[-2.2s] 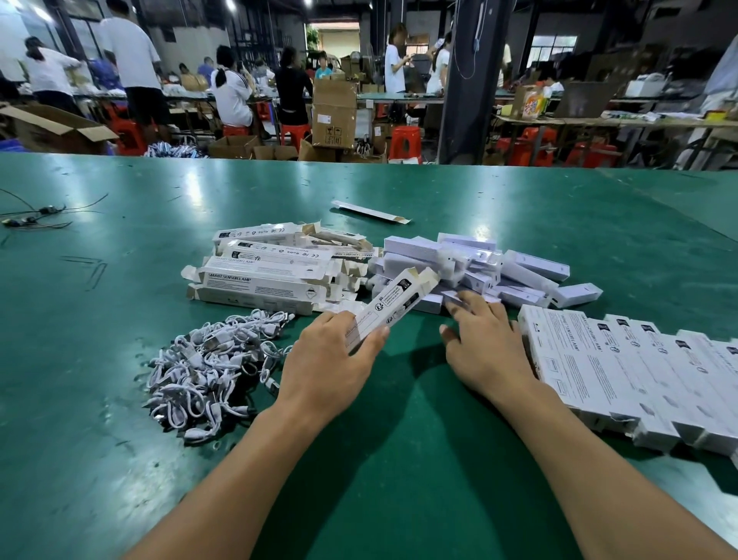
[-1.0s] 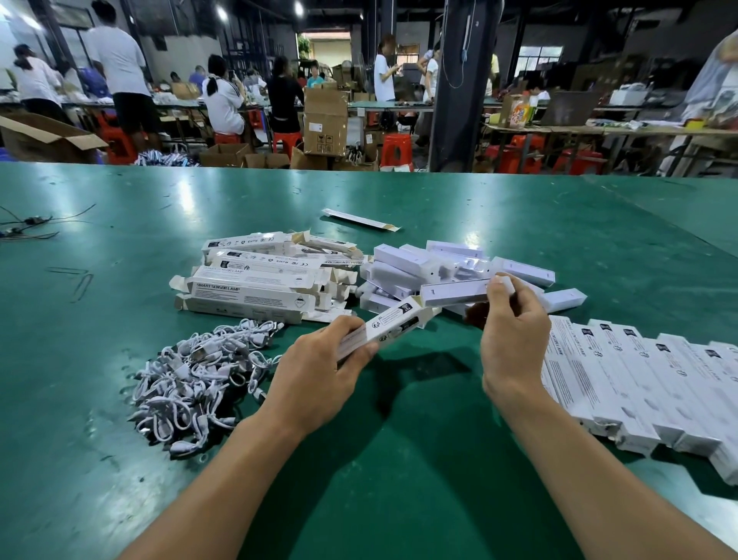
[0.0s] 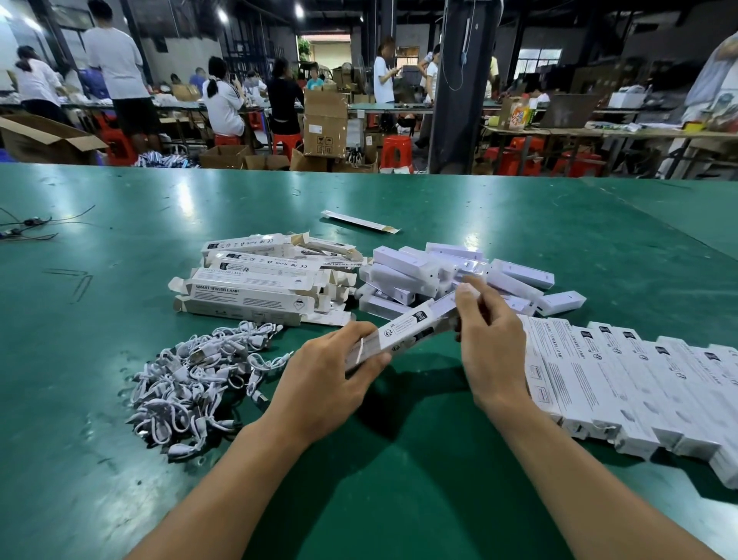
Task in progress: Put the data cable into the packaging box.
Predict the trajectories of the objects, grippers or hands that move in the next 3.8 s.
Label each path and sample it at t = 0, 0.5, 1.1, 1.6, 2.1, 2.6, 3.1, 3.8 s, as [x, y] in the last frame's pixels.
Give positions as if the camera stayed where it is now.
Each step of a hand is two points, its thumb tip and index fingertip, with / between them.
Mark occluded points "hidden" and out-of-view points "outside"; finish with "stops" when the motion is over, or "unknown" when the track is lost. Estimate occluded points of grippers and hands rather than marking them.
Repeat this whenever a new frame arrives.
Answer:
white printed packaging box: [394, 333] [386, 326] [344, 293] [378, 306] [339, 296] [360, 308] [341, 341] [362, 310]
coiled white data cable: hidden hidden hidden hidden [366, 333] [384, 347] [393, 341] [422, 303]
left hand: [385, 349]/[374, 327] [382, 345]/[369, 331] [353, 311]/[331, 308] [381, 329]/[363, 303] [354, 327]/[333, 308] [379, 340]/[358, 317] [383, 342]/[365, 322] [384, 333]/[350, 319]
right hand: [458, 286]/[453, 281] [429, 287]/[429, 300] [405, 312]/[401, 316] unknown

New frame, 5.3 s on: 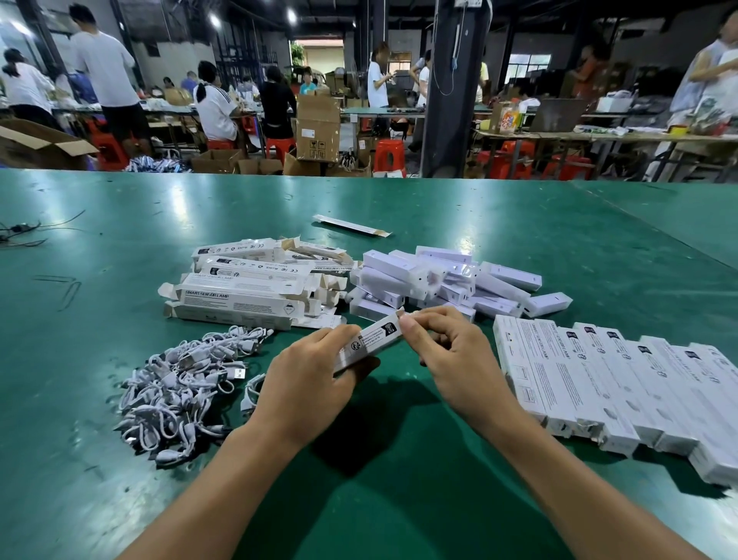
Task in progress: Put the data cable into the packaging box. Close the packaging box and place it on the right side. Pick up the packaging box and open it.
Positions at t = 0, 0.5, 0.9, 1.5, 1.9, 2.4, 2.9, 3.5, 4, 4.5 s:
white printed packaging box: [363, 343] [367, 343] [367, 345] [368, 349] [368, 348] [435, 382] [495, 376] [503, 376] stops
left hand: [375, 356]/[361, 323] [381, 354]/[366, 324] [379, 352]/[366, 326] [379, 360]/[369, 326] [373, 357]/[363, 328] [411, 384]/[420, 348] [388, 379]/[399, 367] [373, 370]/[381, 366] [303, 318]/[304, 332] [285, 311]/[297, 330]
right hand: [402, 322]/[394, 324] [411, 325]/[401, 315] [411, 321]/[404, 305] [411, 327]/[404, 326] [400, 337]/[399, 298] [413, 323]/[426, 300] [449, 342]/[434, 318] [408, 360]/[420, 355] [310, 317]/[325, 297] [306, 293]/[315, 297]

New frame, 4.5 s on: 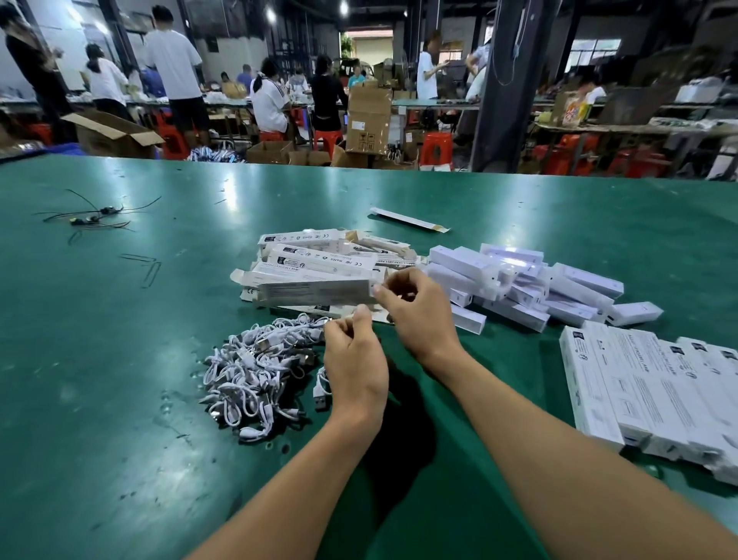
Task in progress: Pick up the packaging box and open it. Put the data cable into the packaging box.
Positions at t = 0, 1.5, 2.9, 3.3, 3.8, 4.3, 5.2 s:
white printed packaging box: [314, 292] [402, 289] [417, 300] [421, 300] [424, 301] [427, 300] [424, 285]
left hand: [360, 302]/[369, 322] [417, 309]/[423, 297] [421, 307]/[429, 309] [425, 309]/[444, 315] [428, 312]/[453, 313] [430, 312]/[453, 316] [418, 345]/[413, 331]
right hand: [378, 285]/[388, 290] [449, 342]/[443, 346] [454, 348]/[458, 327] [465, 341]/[461, 321] [467, 341]/[466, 320] [470, 339]/[470, 331] [460, 360]/[473, 323]

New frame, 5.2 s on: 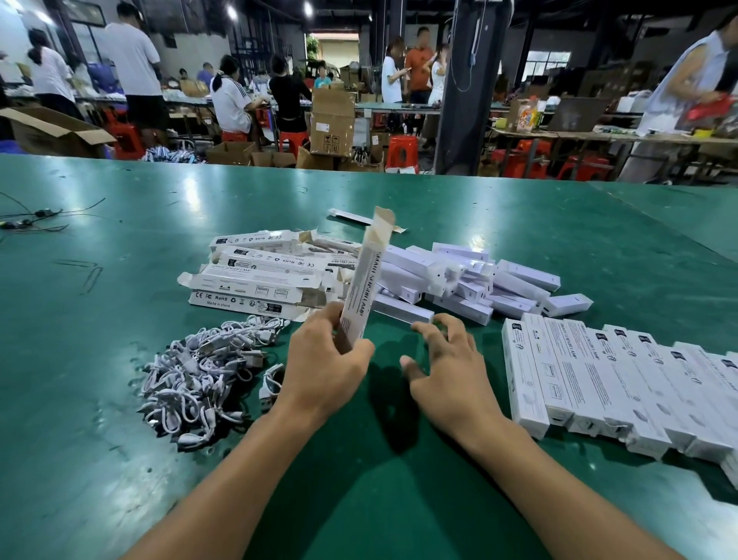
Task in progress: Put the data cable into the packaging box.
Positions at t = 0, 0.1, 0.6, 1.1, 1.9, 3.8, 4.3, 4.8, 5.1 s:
white printed packaging box: [363, 283] [376, 296] [379, 319] [386, 327] [390, 330] [421, 290] [369, 298] [332, 304] [345, 305]
white bar-shaped lamp: [401, 309] [401, 309] [410, 313] [497, 284] [484, 294] hidden hidden hidden hidden
coiled white data cable: [271, 384] [271, 384] [271, 384] [271, 384] [271, 384] [271, 384] [328, 359] [376, 337] [382, 346]
left hand: [361, 342]/[358, 328] [365, 340]/[359, 327] [379, 334]/[367, 330] [382, 341]/[369, 341] [388, 346]/[378, 335] [408, 320]/[386, 300] unknown
right hand: [406, 354]/[419, 318] [411, 347]/[431, 308] [424, 315]/[432, 311] [527, 278]/[521, 276] [517, 282]/[511, 274] unknown

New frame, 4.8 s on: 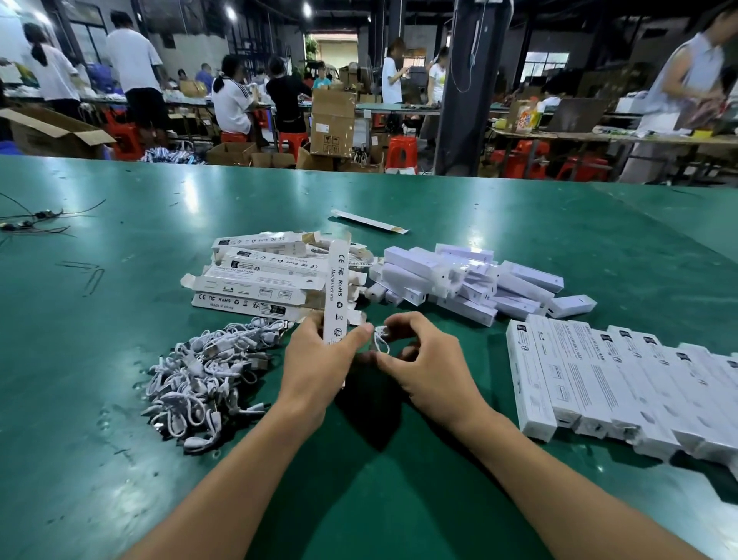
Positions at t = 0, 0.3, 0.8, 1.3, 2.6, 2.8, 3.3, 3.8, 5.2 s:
white printed packaging box: [337, 306] [349, 307] [342, 304] [394, 322] [395, 335] [396, 334] [395, 325] [395, 327] [397, 343]
coiled white data cable: [382, 339] [387, 348] [405, 324] [456, 290] hidden hidden hidden hidden hidden
left hand: [369, 324]/[352, 317] [381, 338]/[362, 321] [377, 312]/[363, 322] [393, 342]/[377, 338] [402, 352]/[388, 329] [402, 352]/[390, 332] [398, 340]/[379, 352] [399, 344]/[376, 360] [404, 355]/[390, 345]
right hand: [377, 353]/[382, 337] [386, 357]/[391, 353] [399, 325]/[405, 329] [464, 293]/[456, 288] [447, 299]/[440, 302] [440, 301]/[438, 306] [450, 300]/[447, 281] [443, 302]/[433, 288] [445, 315]/[434, 313]

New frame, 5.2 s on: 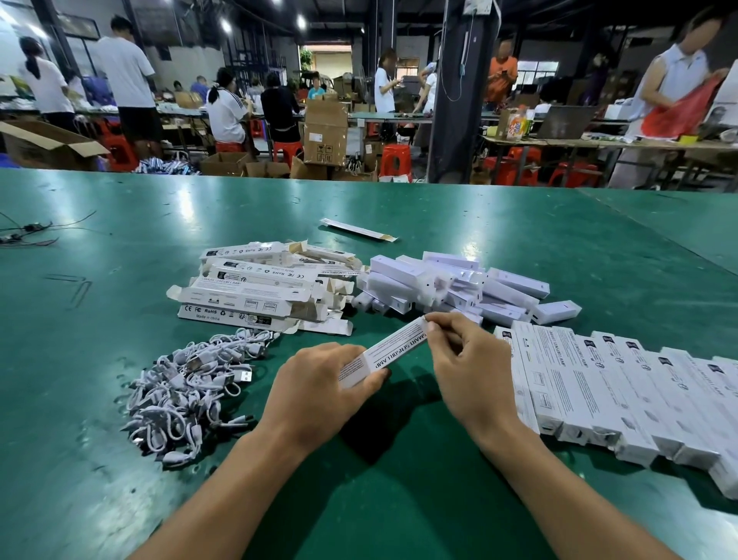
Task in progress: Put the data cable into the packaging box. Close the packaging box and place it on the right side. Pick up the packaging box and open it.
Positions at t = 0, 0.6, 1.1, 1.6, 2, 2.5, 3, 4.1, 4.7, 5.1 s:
white printed packaging box: [383, 352] [379, 343] [424, 381] [478, 388] [493, 377] stops
white printed packaging box: [236, 301] [236, 301] [236, 301] [236, 301] [236, 301] [236, 301] [236, 301] [261, 271] [326, 317] [326, 330]
left hand: [387, 365]/[374, 354] [389, 358]/[371, 354] [409, 384]/[414, 366] [397, 378]/[401, 372] [383, 379]/[391, 372] [347, 354]/[348, 341] [302, 323]/[314, 334] [319, 311]/[328, 338] [351, 317]/[345, 332] [349, 329]/[345, 334]
right hand: [428, 324]/[417, 322] [415, 326]/[420, 286] [405, 341]/[420, 297] [430, 338]/[426, 320] [415, 353]/[415, 356] [358, 356]/[354, 328] [299, 329]/[281, 295] [322, 304]/[323, 291] [384, 370]/[388, 363] [389, 361]/[382, 347]

